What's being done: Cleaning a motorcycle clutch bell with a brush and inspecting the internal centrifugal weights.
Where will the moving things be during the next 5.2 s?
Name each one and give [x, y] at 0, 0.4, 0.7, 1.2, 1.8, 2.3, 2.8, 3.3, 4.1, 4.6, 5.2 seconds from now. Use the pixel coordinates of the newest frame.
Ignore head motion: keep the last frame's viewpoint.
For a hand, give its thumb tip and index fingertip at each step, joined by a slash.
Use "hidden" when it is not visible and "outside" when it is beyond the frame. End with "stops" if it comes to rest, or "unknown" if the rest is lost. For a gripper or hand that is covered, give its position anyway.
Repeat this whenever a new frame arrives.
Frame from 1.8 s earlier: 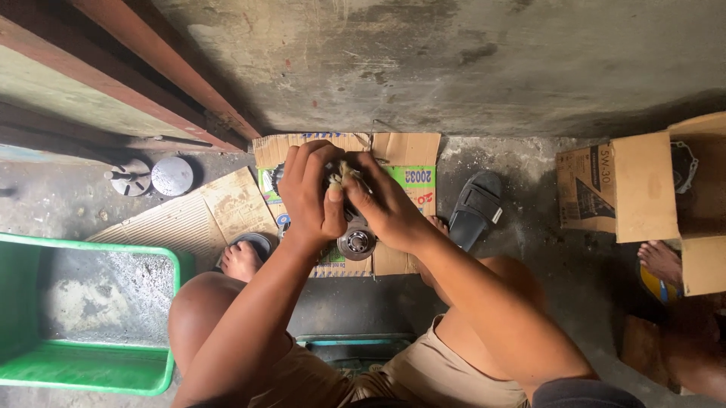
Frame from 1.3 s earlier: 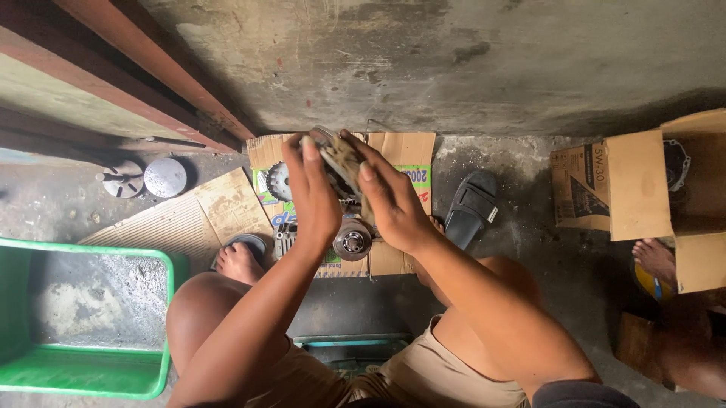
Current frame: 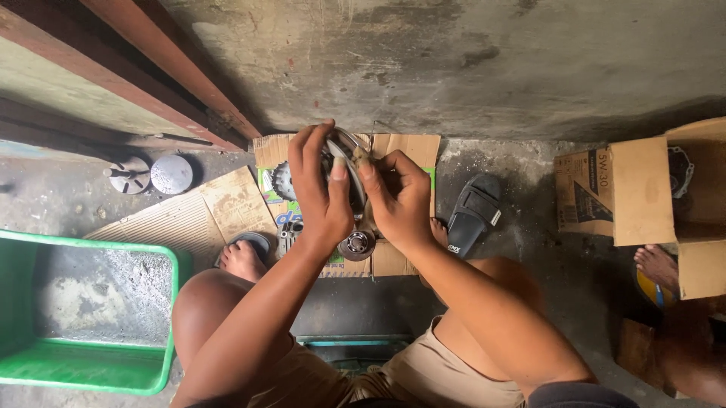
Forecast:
round metal clutch assembly: [346, 172] [352, 178] [354, 180] [343, 171] [343, 171] [336, 168] [349, 182] [363, 180] [344, 171] [354, 171] [377, 188]
small dirty beige rag: [363, 159] [380, 207] [375, 220] [352, 194] [360, 192] [350, 180] [366, 164] [389, 200] [359, 189] [374, 183] [394, 210]
left hand: [336, 163]/[330, 122] [345, 176]/[325, 126] [348, 177]/[337, 128] [322, 138]/[336, 125] [323, 152]/[322, 128] [312, 146]/[321, 133] [344, 174]/[340, 135] [367, 187]/[349, 125] [347, 160]/[335, 121] [345, 157]/[338, 118] [396, 212]/[382, 140]
right hand: [363, 163]/[366, 180] [368, 178]/[354, 133] [375, 172]/[363, 130] [347, 191]/[345, 134] [362, 181]/[355, 158] [342, 183]/[339, 145] [366, 160]/[367, 162] [377, 167]/[351, 129] [359, 188]/[348, 133] [374, 182]/[363, 135] [420, 152]/[383, 147]

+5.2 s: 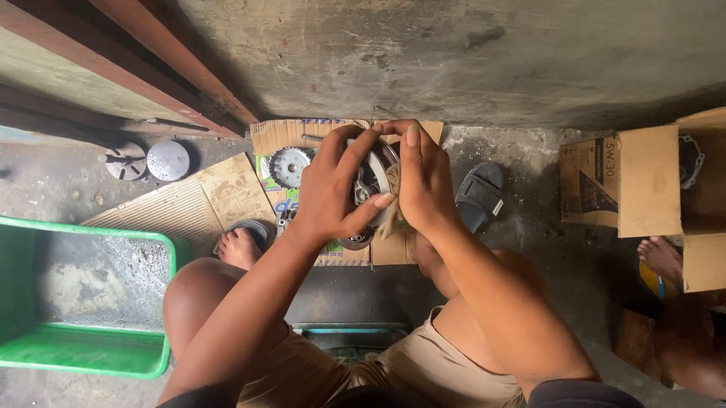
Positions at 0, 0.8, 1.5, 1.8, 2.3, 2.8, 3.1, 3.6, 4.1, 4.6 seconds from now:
round metal clutch assembly: [373, 176] [367, 187] [370, 155] [361, 151] [329, 138] [344, 154] [373, 190] [351, 188] [313, 147] [332, 154]
small dirty beige rag: [390, 198] [377, 144] [404, 157] [372, 167] [350, 175] [371, 172] [393, 157] [383, 141] [341, 145] [349, 146]
left hand: [393, 201]/[378, 125] [397, 223]/[362, 145] [390, 217]/[331, 100] [320, 135]/[353, 96] [306, 131]/[295, 86] [355, 162]/[323, 92] [384, 211]/[373, 132] [326, 191]/[349, 125] [258, 138]/[313, 107] [294, 143]/[332, 116]
right hand: [417, 138]/[381, 133] [379, 148]/[362, 141] [395, 163]/[373, 93] [362, 174]/[362, 101] [345, 189]/[346, 162] [377, 158]/[370, 141] [396, 136]/[382, 139] [407, 121]/[393, 126] [355, 172]/[360, 173] [359, 166]/[352, 140]

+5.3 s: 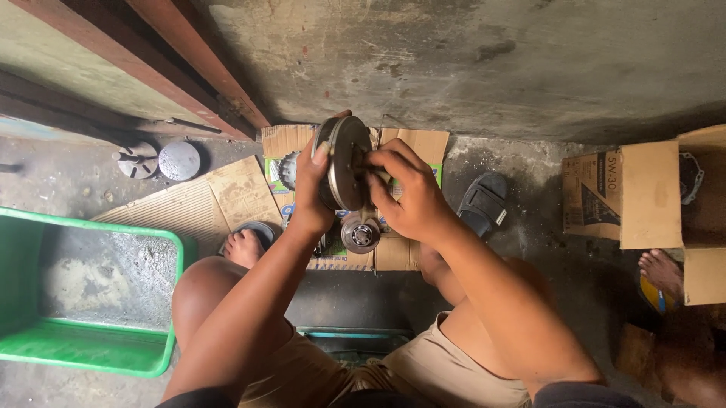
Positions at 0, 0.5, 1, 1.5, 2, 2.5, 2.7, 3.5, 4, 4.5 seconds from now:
small dirty beige rag: [368, 164] [372, 149] [367, 162] [374, 173] [371, 160] [368, 172] [374, 150] [380, 151] [367, 155] [372, 153]
left hand: [326, 150]/[345, 117] [308, 138]/[342, 113] [317, 143]/[345, 122] [326, 139]/[361, 116] [317, 137]/[355, 119] [313, 130]/[354, 113] [293, 135]/[338, 120] [296, 133]/[341, 115] [308, 140]/[342, 129] [315, 142]/[352, 133]
right hand: [371, 173]/[362, 163] [381, 156]/[375, 142] [362, 168]/[354, 166] [385, 165]/[374, 176] [368, 174]/[363, 171] [380, 165]/[369, 168] [385, 157]/[377, 154] [396, 153]/[383, 149] [367, 169]/[361, 170] [370, 163]/[363, 159]

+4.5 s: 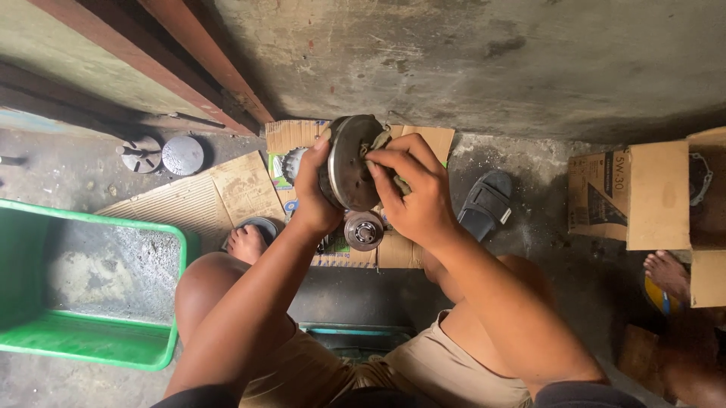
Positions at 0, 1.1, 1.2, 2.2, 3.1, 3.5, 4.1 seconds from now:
round metal clutch assembly: [354, 162] [348, 162] [349, 159] [367, 185] [328, 146] [350, 174] [340, 157]
small dirty beige rag: [378, 151] [365, 162] [354, 167] [373, 141] [338, 150] [346, 154] [358, 158]
left hand: [320, 139]/[356, 130] [304, 133]/[349, 118] [305, 134]/[351, 120] [354, 156]/[388, 145] [280, 130]/[327, 112] [326, 146]/[357, 136] [298, 135]/[347, 119]
right hand: [376, 161]/[368, 157] [367, 177]/[362, 174] [359, 182]/[353, 178] [374, 166]/[362, 158] [348, 193]/[332, 151] [350, 191]/[342, 128] [362, 180]/[353, 130]

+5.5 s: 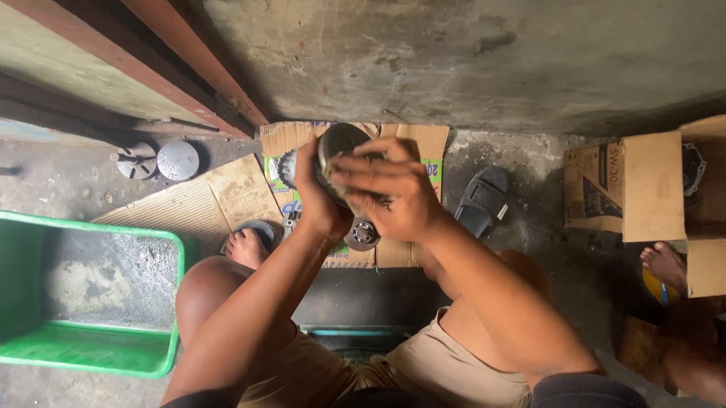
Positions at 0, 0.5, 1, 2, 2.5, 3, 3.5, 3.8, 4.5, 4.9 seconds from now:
round metal clutch assembly: [343, 161] [361, 179] [329, 153] [342, 152] [358, 175] [338, 157] [336, 153] [343, 161] [339, 158] [341, 153]
small dirty beige rag: [337, 176] [369, 140] [371, 141] [340, 156] [367, 145] [334, 172] [350, 185] [367, 164] [350, 183] [336, 191]
left hand: [310, 145]/[351, 136] [344, 144]/[375, 145] [280, 131]/[328, 116] [304, 147]/[350, 129] [339, 145]/[372, 134] [298, 147]/[342, 132] [283, 132]/[338, 121] [295, 132]/[350, 122] [291, 135]/[339, 121] [298, 143]/[339, 127]
right hand: [342, 192]/[332, 180] [374, 143]/[362, 129] [376, 153]/[367, 140] [339, 192]/[325, 177] [366, 150]/[359, 127] [333, 197]/[325, 195] [347, 184]/[340, 180] [368, 161]/[361, 143] [351, 181]/[346, 168] [344, 196]/[328, 186]

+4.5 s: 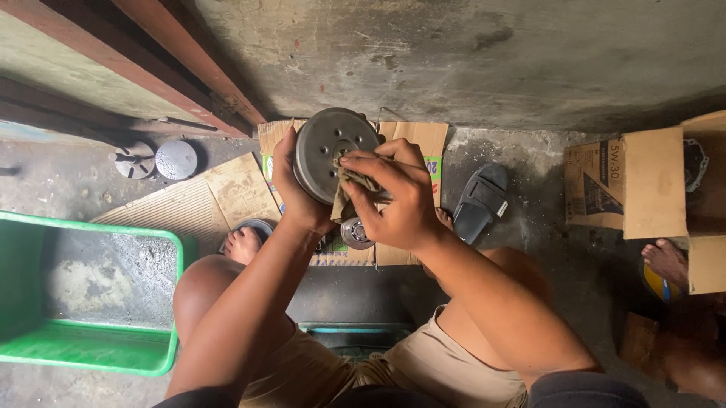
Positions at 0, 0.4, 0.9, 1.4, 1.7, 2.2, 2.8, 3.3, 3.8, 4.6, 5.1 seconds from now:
round metal clutch assembly: [336, 155] [338, 150] [356, 174] [338, 157] [358, 174] [352, 175] [330, 154] [316, 144] [341, 156] [329, 154] [330, 148]
small dirty beige rag: [346, 181] [331, 190] [369, 148] [332, 160] [364, 145] [353, 171] [369, 160] [343, 176] [345, 191] [321, 170] [328, 180]
left hand: [287, 132]/[336, 118] [294, 140]/[336, 124] [335, 146]/[370, 141] [295, 139]/[343, 125] [337, 142]/[369, 141] [340, 123]/[362, 125] [283, 126]/[325, 114] [263, 128]/[311, 118] [307, 138]/[343, 128] [288, 135]/[333, 121] [282, 130]/[333, 115]
right hand: [347, 179]/[342, 166] [339, 194]/[323, 184] [374, 143]/[367, 126] [341, 173]/[326, 157] [375, 140]/[365, 123] [358, 158]/[342, 147] [378, 133]/[368, 126] [344, 171]/[335, 154] [343, 178]/[328, 152] [326, 190]/[306, 175] [331, 188]/[316, 179]

